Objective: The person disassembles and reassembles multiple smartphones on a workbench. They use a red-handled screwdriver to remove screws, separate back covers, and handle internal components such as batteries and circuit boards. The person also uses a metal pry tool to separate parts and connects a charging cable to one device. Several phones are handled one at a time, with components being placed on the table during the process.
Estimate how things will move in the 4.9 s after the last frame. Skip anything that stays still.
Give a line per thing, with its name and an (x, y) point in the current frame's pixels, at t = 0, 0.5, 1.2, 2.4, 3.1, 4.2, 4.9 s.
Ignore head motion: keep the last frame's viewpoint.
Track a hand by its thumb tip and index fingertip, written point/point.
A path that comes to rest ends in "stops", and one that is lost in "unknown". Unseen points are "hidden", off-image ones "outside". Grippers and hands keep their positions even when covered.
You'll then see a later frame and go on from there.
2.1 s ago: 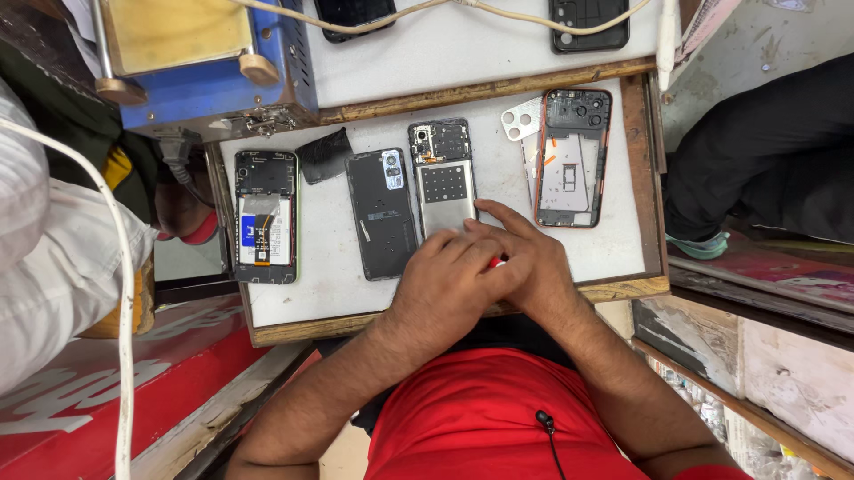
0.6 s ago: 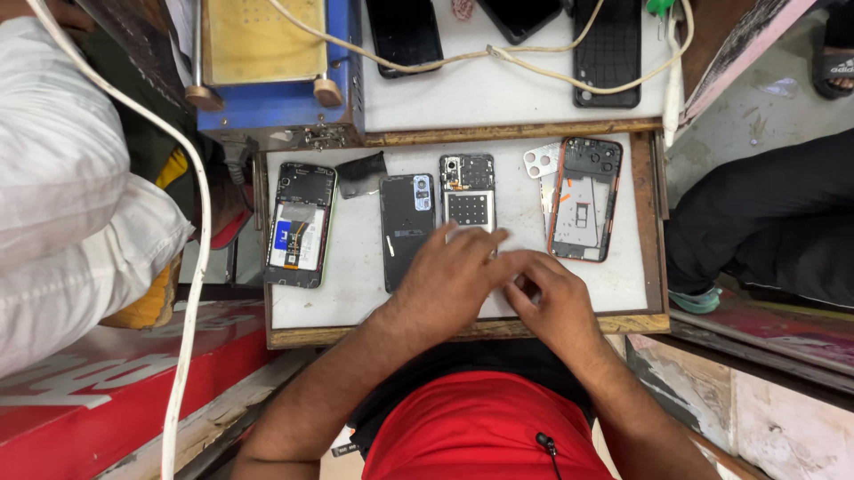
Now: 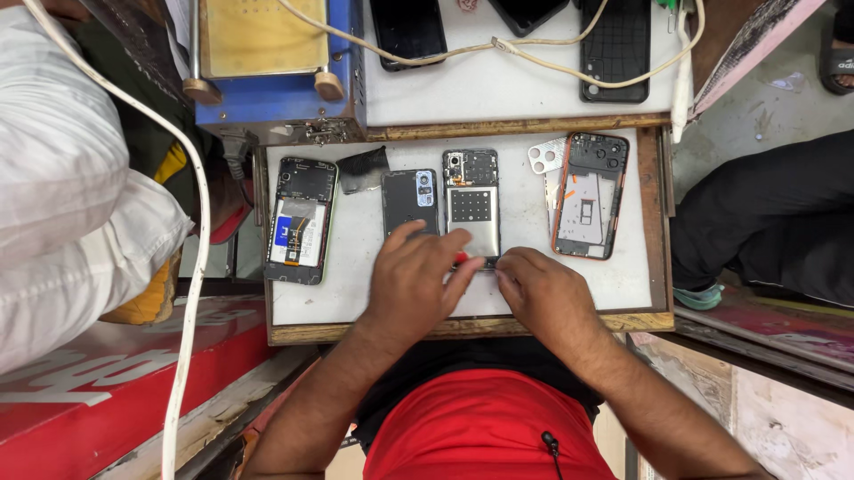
red-handled screwdriver: (462, 257) (375, 256) (356, 268) (453, 258) hidden hidden hidden
left hand: (480, 264)/(465, 235) (398, 258)/(370, 233) (383, 264)/(350, 247) (466, 261)/(454, 233) (483, 262)/(492, 252) (487, 264)/(494, 251) (467, 280)/(488, 256)
right hand: (500, 278)/(505, 270) (510, 261)/(509, 251) (420, 273)/(411, 258) (544, 287)/(528, 277) (545, 298)/(530, 283) (542, 290)/(539, 277) (518, 261)/(516, 246)

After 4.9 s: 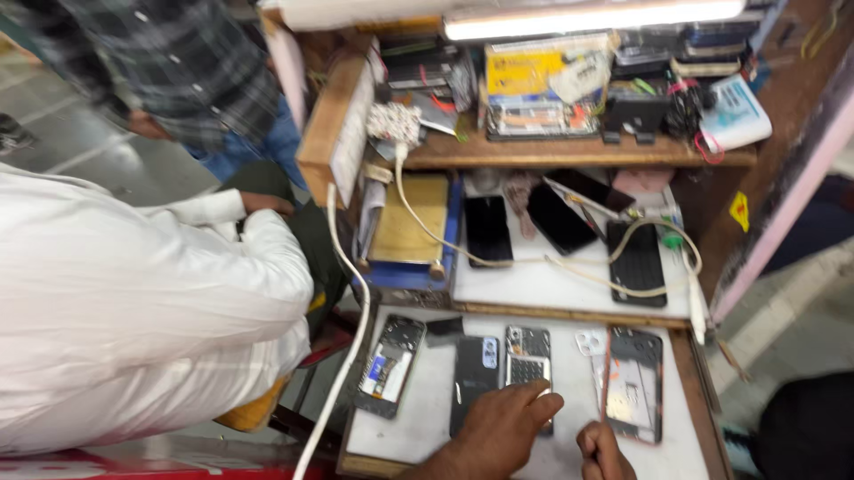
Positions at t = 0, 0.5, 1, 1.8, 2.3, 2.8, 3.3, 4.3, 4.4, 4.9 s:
red-handled screwdriver: hidden hidden hidden (538, 406) (462, 395) (417, 402) (464, 389) (475, 376) (491, 371) (509, 366)
backless phone with silver battery plate: (528, 367) (528, 367) (528, 367) (528, 367) (538, 376) (529, 378) (536, 386) (551, 410) stops
left hand: (534, 424)/(550, 403) (567, 428)/(560, 413) (559, 423)/(552, 397) (559, 416)/(543, 387) (482, 402)/(457, 376) (431, 407)/(415, 377) (468, 395)/(457, 396) (487, 381)/(480, 364) (505, 381)/(488, 352) (524, 374)/(509, 351)
right hand: (590, 447)/(586, 428) outside/(597, 470) (597, 474)/(593, 465) (593, 471)/(589, 461) (513, 432)/(516, 409) (514, 434)/(511, 398) (517, 450)/(526, 402) (542, 474)/(549, 420) (545, 462)/(552, 417) (552, 451)/(555, 417)

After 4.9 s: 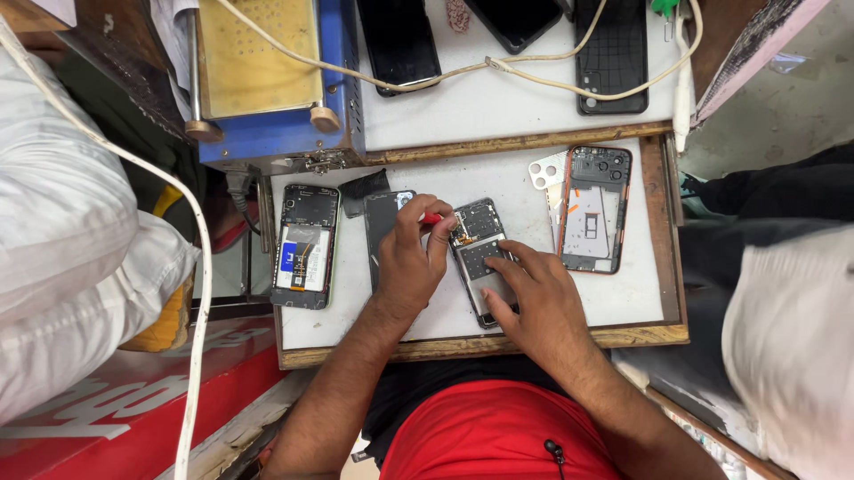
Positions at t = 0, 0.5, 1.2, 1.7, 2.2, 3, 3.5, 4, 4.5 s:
red-handled screwdriver: (432, 219) (402, 223) (413, 224) (361, 247) (370, 236) (491, 62) stops
backless phone with silver battery plate: (486, 260) (483, 260) (473, 261) (493, 264) (511, 276) (517, 270) (507, 276) (516, 271) (506, 271)
left hand: (452, 220)/(431, 199) (424, 222)/(396, 201) (430, 223)/(404, 202) (369, 244)/(377, 236) (390, 241)/(387, 237) (452, 137)/(446, 111) (526, 88)/(520, 69) (522, 128)/(517, 103) (498, 124)/(491, 118)
right hand: (488, 295)/(491, 261) (481, 304)/(486, 263) (468, 311)/(479, 251) (500, 273)/(512, 231) (517, 288)/(531, 272) (525, 278)/(534, 254) (520, 274)/(522, 242) (530, 272)/(531, 242) (518, 272)/(521, 243)

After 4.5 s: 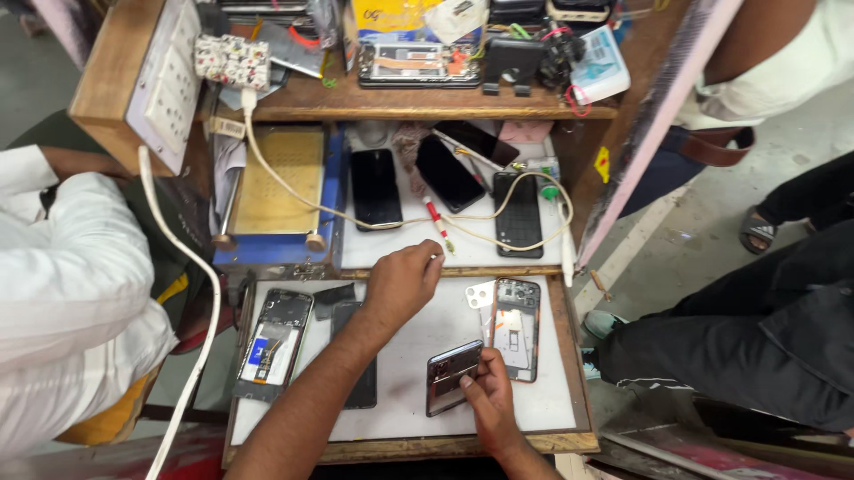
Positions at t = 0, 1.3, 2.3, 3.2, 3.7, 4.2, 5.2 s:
left hand: (441, 258)/(437, 255) (305, 307)/(307, 305) (469, 264)/(454, 249) (478, 203)/(473, 191) (506, 129)/(497, 122) (468, 43)/(465, 32) (302, 324)/(290, 317)

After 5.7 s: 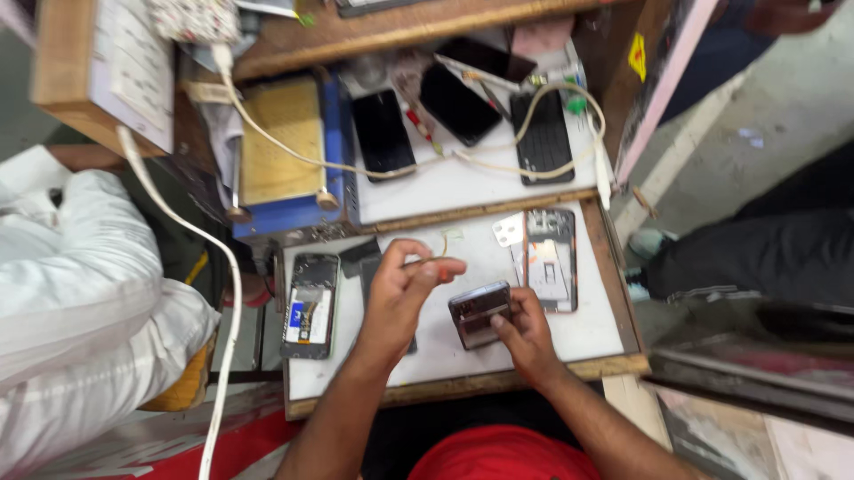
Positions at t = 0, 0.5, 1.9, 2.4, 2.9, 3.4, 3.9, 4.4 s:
backless phone with silver battery plate: (482, 315) (480, 314) (485, 318) (502, 306) (437, 311) (428, 333) (445, 342) (463, 329)
SIM ejector pin on rubber-band string: (444, 245) (467, 260) (458, 248) (426, 201) stops
left hand: (433, 265)/(430, 259) (472, 270)/(468, 266) (456, 231)/(457, 218) (392, 267)/(389, 255) (394, 321)/(394, 301) (390, 322)/(386, 318) (390, 330)/(393, 331) (380, 323)/(383, 329)
right hand: (496, 318)/(497, 298) (494, 319)/(495, 299) (499, 323)/(501, 302) (512, 315)/(522, 291) (468, 327)/(456, 305) (434, 332)/(422, 308) (443, 334)/(429, 316) (458, 321)/(443, 306)

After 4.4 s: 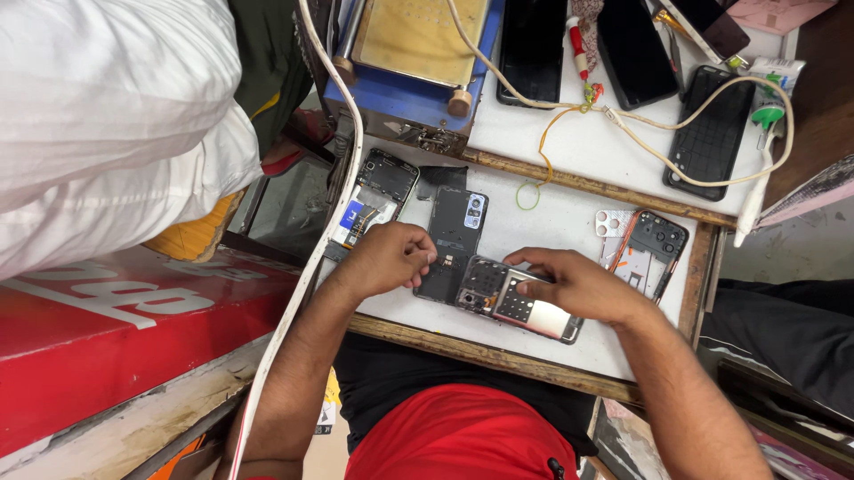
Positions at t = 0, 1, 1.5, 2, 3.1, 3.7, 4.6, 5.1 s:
backless phone with silver battery plate: (519, 300) (537, 316) (558, 307) (570, 254) (537, 250) (531, 246) (524, 249) (534, 260)
SIM ejector pin on rubber-band string: (544, 149) outside outside outside hidden hidden hidden hidden
left hand: (433, 256)/(432, 262) (659, 33)/outside (522, 306)/(534, 287) (527, 276)/(537, 234) (546, 236)/(492, 198) (554, 247)/(484, 190) (555, 275)/(501, 191) (553, 295)/(528, 201)
right hand: (520, 291)/(505, 266) (554, 316)/(549, 289) (558, 311)/(579, 294) (590, 309)/(598, 261) (576, 308)/(575, 278) (579, 310)/(571, 291) (558, 307)/(556, 274) (562, 282)/(564, 266)

